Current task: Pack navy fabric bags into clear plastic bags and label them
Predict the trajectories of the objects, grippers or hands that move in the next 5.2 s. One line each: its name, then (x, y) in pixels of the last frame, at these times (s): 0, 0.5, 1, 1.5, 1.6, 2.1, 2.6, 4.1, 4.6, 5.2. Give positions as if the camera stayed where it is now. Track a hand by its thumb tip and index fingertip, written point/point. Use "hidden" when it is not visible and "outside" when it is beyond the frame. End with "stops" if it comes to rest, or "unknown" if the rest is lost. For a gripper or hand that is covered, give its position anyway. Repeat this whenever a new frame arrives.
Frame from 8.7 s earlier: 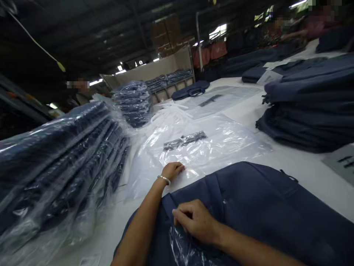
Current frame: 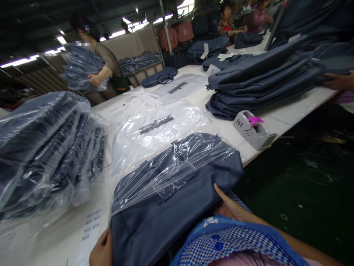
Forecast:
navy fabric bag: (174, 194) (173, 176) (168, 177) (171, 174) (172, 172) (162, 146) (162, 139) hidden (164, 150) (160, 155)
clear plastic bag: (166, 154) (165, 143) (161, 144) (166, 146) (165, 147) (154, 126) (154, 123) hidden (171, 162) (164, 162)
left hand: (110, 230)/(110, 229) (111, 214)/(114, 208) (178, 175)/(174, 160) (191, 193)/(185, 170) (183, 193)/(184, 169) (154, 150)/(154, 141) (153, 151)/(150, 141) unknown
right hand: (214, 185)/(203, 191) (200, 171)/(197, 168) (199, 172)/(193, 173) (198, 170)/(193, 172) (197, 168)/(192, 171) (193, 146)/(194, 144) (198, 131)/(198, 133) unknown

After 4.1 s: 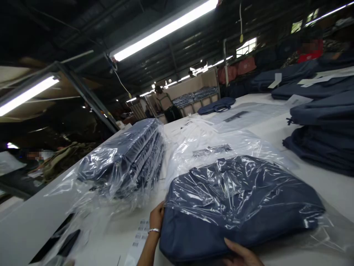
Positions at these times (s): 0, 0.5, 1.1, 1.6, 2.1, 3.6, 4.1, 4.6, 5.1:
clear plastic bag: hidden (235, 207) (220, 201) (223, 199) (220, 196) (232, 210) (231, 212) (232, 210) (237, 212)

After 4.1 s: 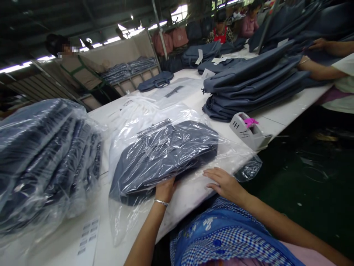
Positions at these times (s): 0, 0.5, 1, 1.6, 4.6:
clear plastic bag: (171, 171) (172, 170) (174, 170) (172, 177) (182, 173)
left hand: (177, 181)/(177, 171) (172, 175)/(172, 166) (162, 201)/(166, 196) (158, 197)/(153, 180) (16, 247)/(28, 236)
right hand: (209, 185)/(204, 176) (215, 199)/(210, 205) (194, 176)/(182, 174) (202, 157)/(191, 149) (149, 183)/(138, 188)

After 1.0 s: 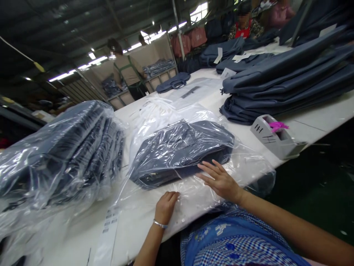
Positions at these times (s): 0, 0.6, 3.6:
clear plastic bag: (188, 170) (187, 177) (197, 174)
left hand: (175, 198)/(179, 195) (172, 194)/(168, 177) (63, 216)/(70, 209)
right hand: (209, 179)/(197, 175) (218, 160)/(207, 151) (164, 180)/(154, 183)

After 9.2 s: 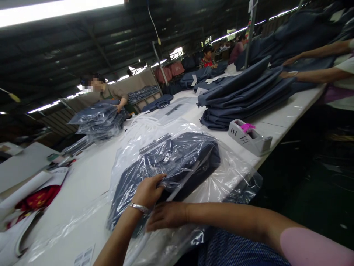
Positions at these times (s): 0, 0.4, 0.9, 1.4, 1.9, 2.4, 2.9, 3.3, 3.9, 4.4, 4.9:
navy fabric bag: (166, 174) (163, 176) (153, 182) (153, 182) (153, 182) (153, 182) (153, 182) (153, 182) (161, 172) (164, 174) (167, 175)
clear plastic bag: (174, 191) (179, 193) (178, 196) (172, 201) (158, 200) (158, 200) (158, 200) (158, 200) (170, 185) (174, 191) (175, 192)
left hand: (161, 186)/(166, 176) (163, 187)/(167, 178) (171, 202)/(174, 187) (170, 204)/(175, 187) (172, 208)/(177, 189) (139, 233)/(133, 217) outside (133, 200)/(132, 189) (150, 215)/(142, 199) (155, 220)/(149, 202) (154, 223)/(152, 205)
right hand: (155, 227)/(149, 231) (173, 191)/(164, 189) (191, 198)/(185, 191) (227, 174)/(230, 176) (190, 161)/(189, 161) (191, 161)/(186, 153) (191, 162)/(185, 153) (190, 162)/(185, 154) (200, 162)/(193, 153) (207, 167)/(200, 159) (227, 168)/(218, 159)

